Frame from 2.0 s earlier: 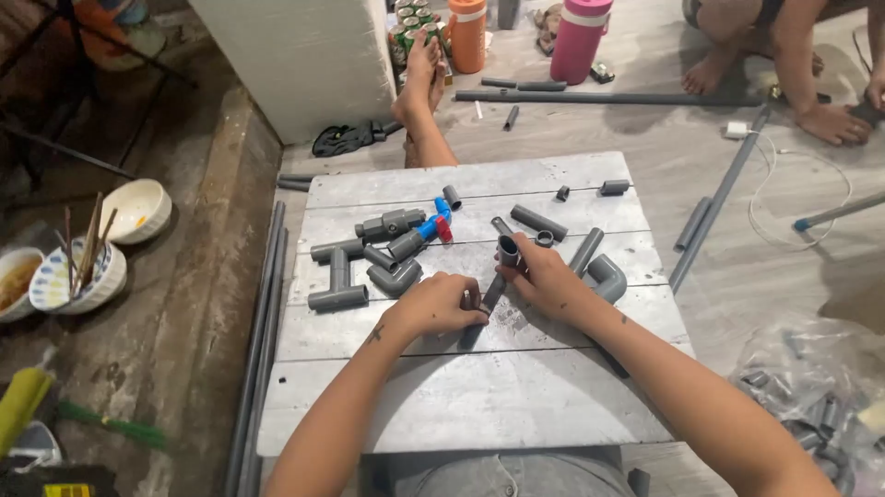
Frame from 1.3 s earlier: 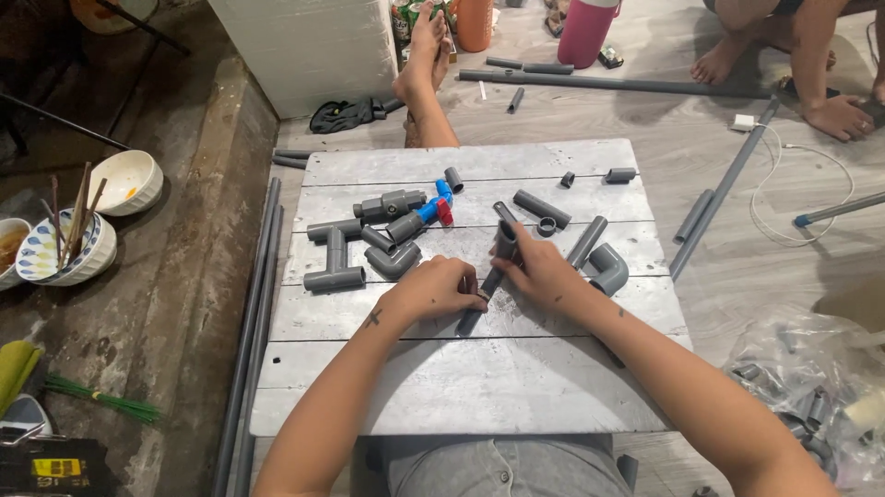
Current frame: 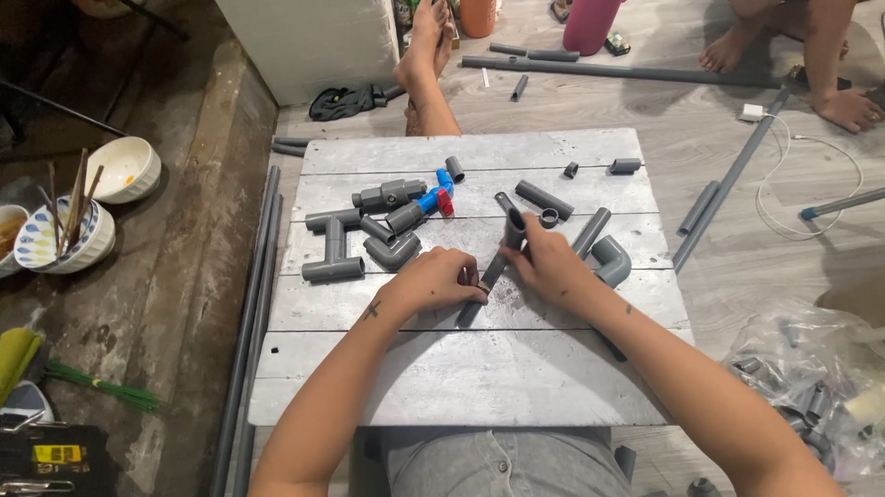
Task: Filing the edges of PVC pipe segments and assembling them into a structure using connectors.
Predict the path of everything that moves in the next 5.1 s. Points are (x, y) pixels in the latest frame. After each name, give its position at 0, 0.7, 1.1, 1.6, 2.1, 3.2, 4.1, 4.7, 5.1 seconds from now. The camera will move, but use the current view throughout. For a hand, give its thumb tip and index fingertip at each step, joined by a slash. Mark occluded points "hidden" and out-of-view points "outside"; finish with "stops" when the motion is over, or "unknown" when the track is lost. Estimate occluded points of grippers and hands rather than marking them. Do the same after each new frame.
short gray PVC pipe segment: (513, 232) (515, 223) (514, 227) (516, 236) (507, 236) (504, 235) (511, 228) (500, 244) (501, 244)
right hand: (501, 252)/(510, 231) (503, 241)/(515, 222) (503, 243)/(513, 216) (504, 256)/(506, 206) (498, 256)/(502, 195) (489, 261)/(492, 195) (502, 248)/(506, 190) (492, 266)/(490, 208) (495, 267)/(490, 211)

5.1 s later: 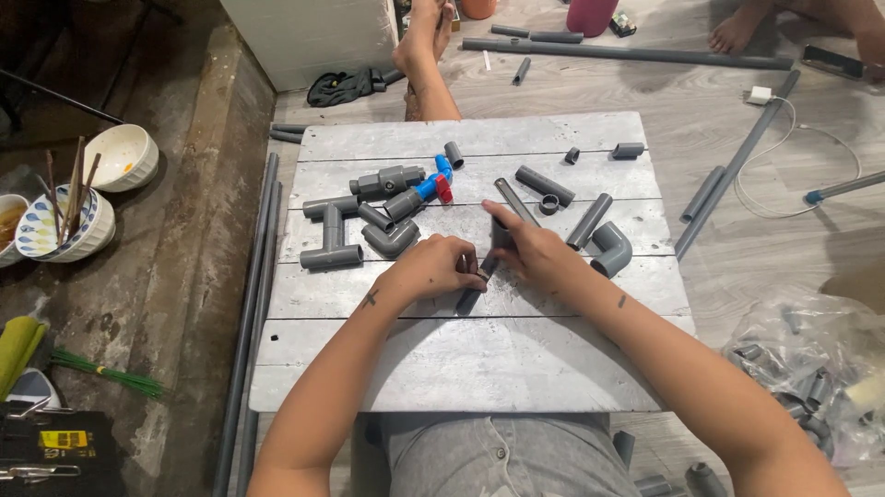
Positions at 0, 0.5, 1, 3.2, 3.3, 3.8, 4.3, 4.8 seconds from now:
short gray PVC pipe segment: (499, 232) (491, 233) (495, 223) (502, 235) (505, 236) (529, 209) (525, 214) (524, 219)
dark flat file: (478, 282) (477, 283) (478, 282) (476, 275) (476, 275) (495, 241) (486, 198) (493, 200)
left hand: (479, 290)/(470, 279) (477, 290)/(468, 279) (477, 290)/(469, 279) (680, 494)/(724, 492) (668, 442)/(718, 432) (483, 262)/(481, 242) (479, 218)/(485, 199) (491, 218)/(503, 193)
right hand: (493, 256)/(488, 198) (485, 257)/(481, 199) (485, 250)/(483, 186) (503, 259)/(497, 223) (506, 259)/(498, 221) (515, 233)/(523, 198) (513, 221)/(522, 203) (507, 225)/(509, 206)

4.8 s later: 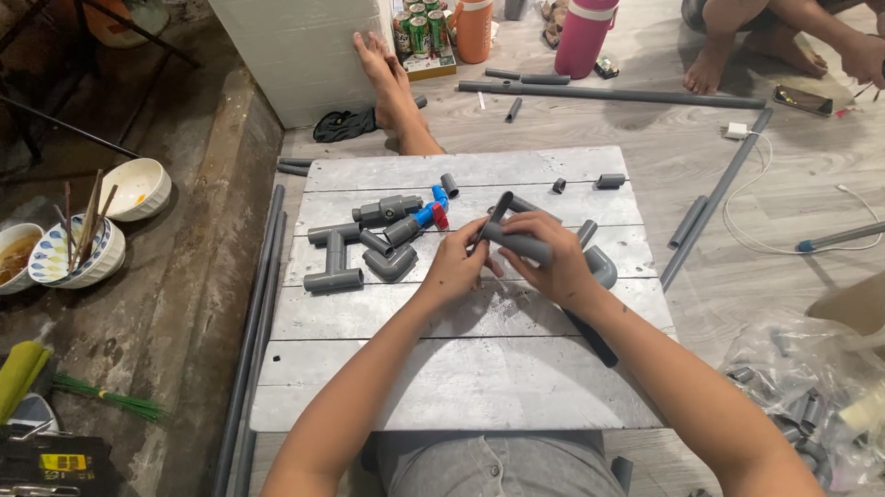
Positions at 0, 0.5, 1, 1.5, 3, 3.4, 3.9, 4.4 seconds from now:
short gray PVC pipe segment: (517, 243) (530, 228) (543, 224) (516, 242) (472, 237) (469, 244) (456, 228) (470, 250)
dark flat file: (488, 225) (488, 230) (491, 230) (480, 234) (501, 237) (492, 240) (496, 243) (500, 250)
left hand: (487, 242)/(498, 219) (485, 248)/(496, 222) (485, 250)/(499, 223) (496, 233)/(496, 204) (498, 242)/(492, 221) (495, 248)/(493, 240) (476, 229)/(482, 224) (498, 261)/(494, 260)
right hand: (502, 248)/(503, 231) (509, 229)/(517, 215) (511, 223)/(522, 211) (491, 249)/(506, 231) (510, 245)/(496, 214) (498, 252)/(484, 222) (505, 255)/(484, 225) (506, 270)/(484, 229)

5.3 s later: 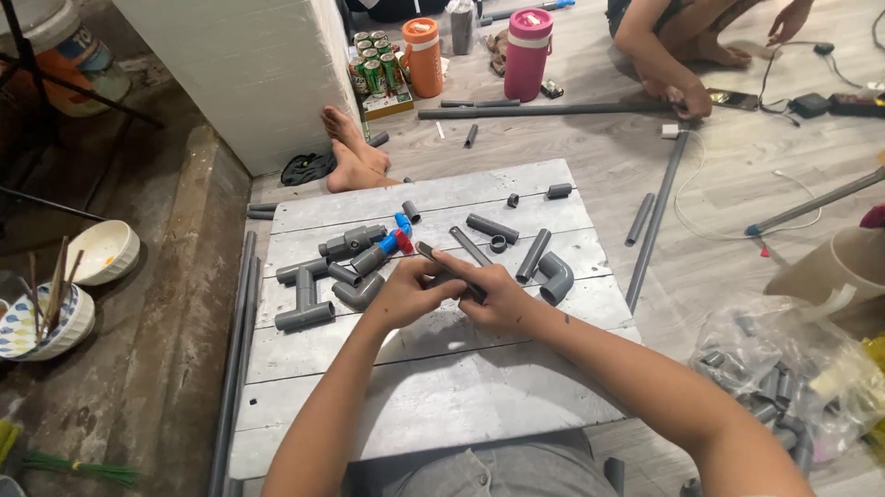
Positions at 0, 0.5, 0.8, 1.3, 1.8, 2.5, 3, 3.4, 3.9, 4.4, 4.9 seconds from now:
short gray PVC pipe segment: (437, 279) (407, 267) (412, 270) (410, 264) (412, 272) (421, 283) (412, 278) (422, 291) (429, 292) (424, 292) (418, 291)
dark flat file: (451, 272) (451, 274) (451, 276) (450, 279) (452, 285) (442, 283) (446, 283) (442, 285) (445, 283) (446, 287) (439, 287)
left hand: (460, 286)/(461, 282) (438, 269)/(434, 282) (439, 280)/(437, 282) (432, 274)/(437, 259) (439, 285)/(441, 276) (445, 296)/(447, 285) (440, 291)/(445, 277) (448, 304)/(448, 296) (450, 305)/(448, 301) (447, 306)/(452, 291) (437, 307)/(443, 291)
right hand: (463, 298)/(435, 248) (467, 300)/(434, 253) (466, 308)/(434, 255) (467, 309)/(435, 257) (465, 312)/(434, 262) (456, 315)/(429, 259) stops

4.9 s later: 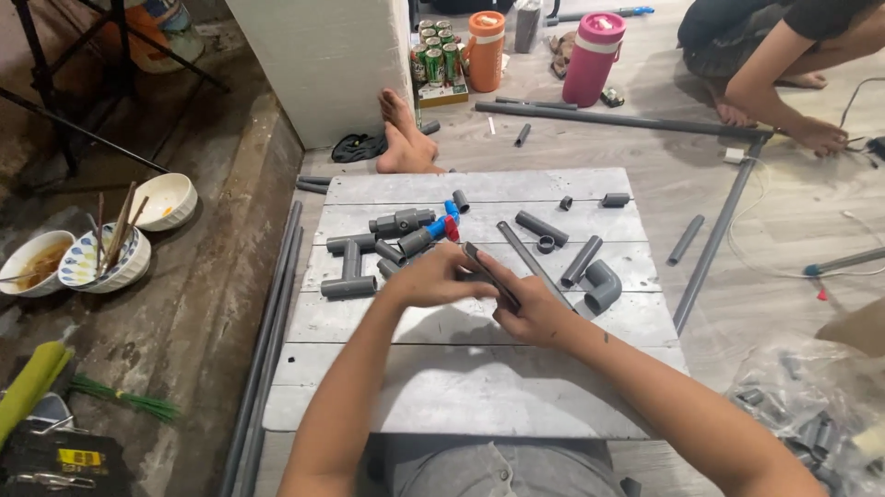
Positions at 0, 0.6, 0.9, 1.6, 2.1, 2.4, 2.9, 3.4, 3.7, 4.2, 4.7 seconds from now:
short gray PVC pipe segment: (470, 276) (453, 250) (460, 245) (469, 268) (482, 277) (477, 272) (480, 274) (485, 278) (484, 277) (484, 277) (470, 266)
dark flat file: (491, 276) (513, 253) (506, 257) (492, 264) (495, 263) (494, 266) (494, 266) (493, 268) stops
left hand: (488, 295)/(495, 280) (472, 263)/(481, 237) (474, 257)/(486, 230) (491, 278)/(491, 271) (502, 288)/(491, 292) (495, 285)/(489, 286) (499, 289)/(486, 295) (511, 295)/(498, 296) (507, 293)/(500, 293) (507, 295)/(505, 292) (494, 284)/(489, 284)
right hand: (503, 306)/(482, 249) (518, 279)/(506, 228) (514, 285)/(497, 233) (504, 293)/(481, 237) (508, 297)/(486, 236) (506, 296)/(484, 238) (505, 298)/(484, 239) (506, 299)/(481, 239) (507, 298)/(480, 240) (508, 296)/(482, 237) (504, 303)/(478, 248)

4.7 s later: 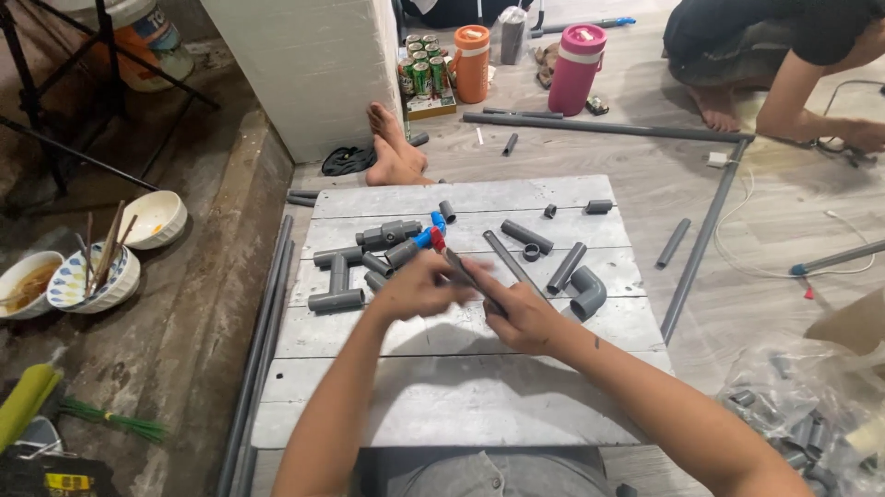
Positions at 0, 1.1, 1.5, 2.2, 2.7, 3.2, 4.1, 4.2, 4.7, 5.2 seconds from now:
short gray PVC pipe segment: (455, 277) (463, 282) (447, 269) (459, 281) (457, 269) (450, 264) (480, 287) (451, 262) (449, 258) (463, 267)
dark flat file: (474, 282) (477, 280) (478, 277) (479, 274) (478, 267) (479, 274) (484, 263) (481, 271) (483, 273) (486, 261)
left hand: (480, 295)/(475, 295) (486, 298)/(481, 296) (472, 285)/(461, 288) (477, 297)/(469, 294) (474, 288)/(461, 291) (470, 280)/(462, 285) (499, 302)/(484, 308) (479, 271)/(467, 283) (475, 270)/(467, 278) (478, 272)/(466, 294)
right hand: (491, 313)/(463, 260) (494, 308)/(468, 259) (490, 306)/(466, 256) (496, 301)/(467, 250) (496, 299)/(471, 242) (493, 305)/(467, 250) (501, 298)/(477, 241) (498, 307)/(474, 248) (501, 302)/(474, 250) (496, 283)/(480, 240)

